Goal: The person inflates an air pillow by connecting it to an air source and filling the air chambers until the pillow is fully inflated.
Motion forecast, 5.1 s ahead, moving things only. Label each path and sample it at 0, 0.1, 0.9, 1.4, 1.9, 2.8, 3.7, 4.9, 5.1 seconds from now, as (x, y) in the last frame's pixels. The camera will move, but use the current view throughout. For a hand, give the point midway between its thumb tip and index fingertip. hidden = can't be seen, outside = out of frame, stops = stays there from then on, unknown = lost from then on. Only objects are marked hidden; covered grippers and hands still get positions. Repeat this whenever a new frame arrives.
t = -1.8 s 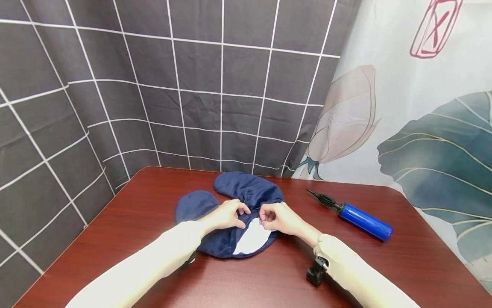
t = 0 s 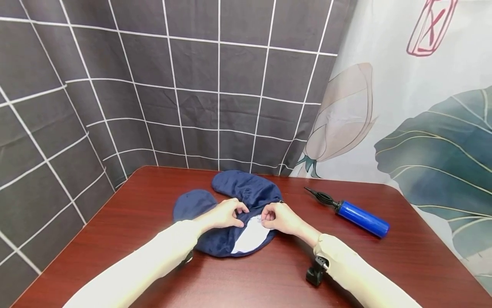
left hand: (249, 220) (249, 220) (251, 216) (259, 215) (265, 221) (262, 224) stops
right hand: (266, 223) (267, 223) (269, 220) (271, 221) (271, 223) (270, 224) (281, 219) (339, 200) (341, 201)

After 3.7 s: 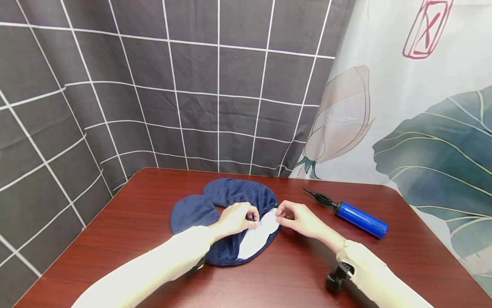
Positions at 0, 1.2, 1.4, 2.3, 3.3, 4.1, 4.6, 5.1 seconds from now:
blue hand pump with black nozzle: (350, 214) (350, 214) (350, 214) (349, 212) (333, 217) (319, 228) (314, 232) (314, 234)
right hand: (280, 219) (338, 201) (339, 201) (344, 211) (325, 217) (310, 230) (307, 236) (308, 237)

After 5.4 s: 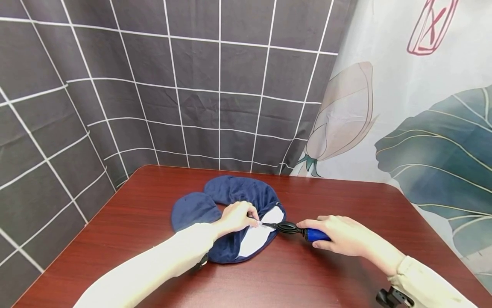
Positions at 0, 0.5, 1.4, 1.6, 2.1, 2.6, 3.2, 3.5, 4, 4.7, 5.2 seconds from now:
navy blue U-shaped inflatable pillow: (241, 195) (242, 195) (241, 195) (240, 194) (236, 190) (235, 186) (235, 186) (235, 188) (237, 194) stops
blue hand pump with black nozzle: (315, 235) (312, 234) (308, 232) (307, 233) (299, 228) (296, 226) (300, 225) (300, 225) (300, 225) (301, 226) (323, 230)
left hand: (262, 224) (261, 224) (260, 223) (259, 222) (252, 215) (250, 214) (253, 214) (267, 213) (285, 218) stops
right hand: (309, 237) (307, 237) (303, 236) (300, 235) (290, 230) (292, 228) (303, 228) (303, 227) (302, 227) (305, 228) (332, 232)

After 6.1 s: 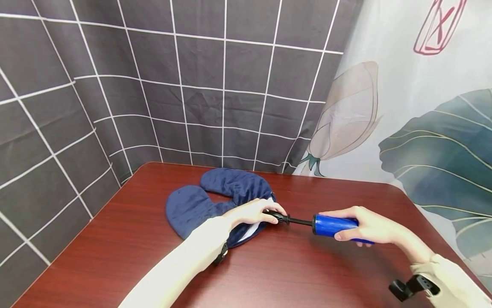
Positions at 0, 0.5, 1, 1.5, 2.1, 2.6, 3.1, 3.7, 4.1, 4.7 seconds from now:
blue hand pump with black nozzle: (323, 226) (301, 221) (311, 224) (337, 226) (315, 222) (302, 221) (325, 225) (333, 227) (311, 222) (307, 223)
right hand: (332, 227) (307, 222) (320, 225) (353, 228) (324, 222) (310, 221) (338, 226) (347, 225) (321, 221) (316, 223)

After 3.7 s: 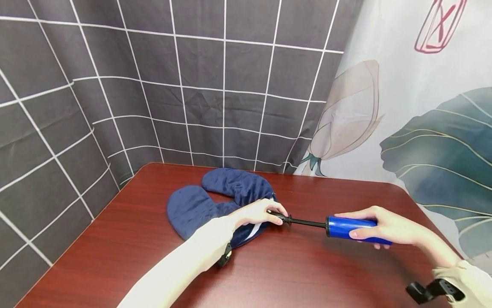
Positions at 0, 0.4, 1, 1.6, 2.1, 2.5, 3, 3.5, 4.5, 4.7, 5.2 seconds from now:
blue hand pump with black nozzle: (334, 227) (312, 222) (308, 223) (340, 225) (324, 222) (301, 220) (313, 223) (339, 226) (303, 225) (309, 228) (336, 231)
right hand: (348, 225) (322, 220) (318, 223) (355, 224) (336, 222) (309, 220) (325, 225) (355, 226) (310, 225) (320, 229) (354, 233)

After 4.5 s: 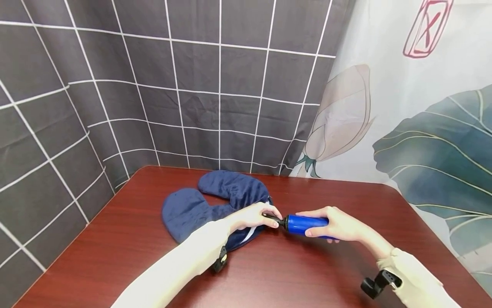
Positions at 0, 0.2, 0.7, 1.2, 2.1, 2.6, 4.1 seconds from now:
blue hand pump with black nozzle: (298, 225) (305, 228) (331, 230) (321, 230) (308, 230) (335, 236) (316, 235)
right hand: (306, 226) (315, 229) (348, 232) (334, 230) (320, 232) (353, 238) (331, 238)

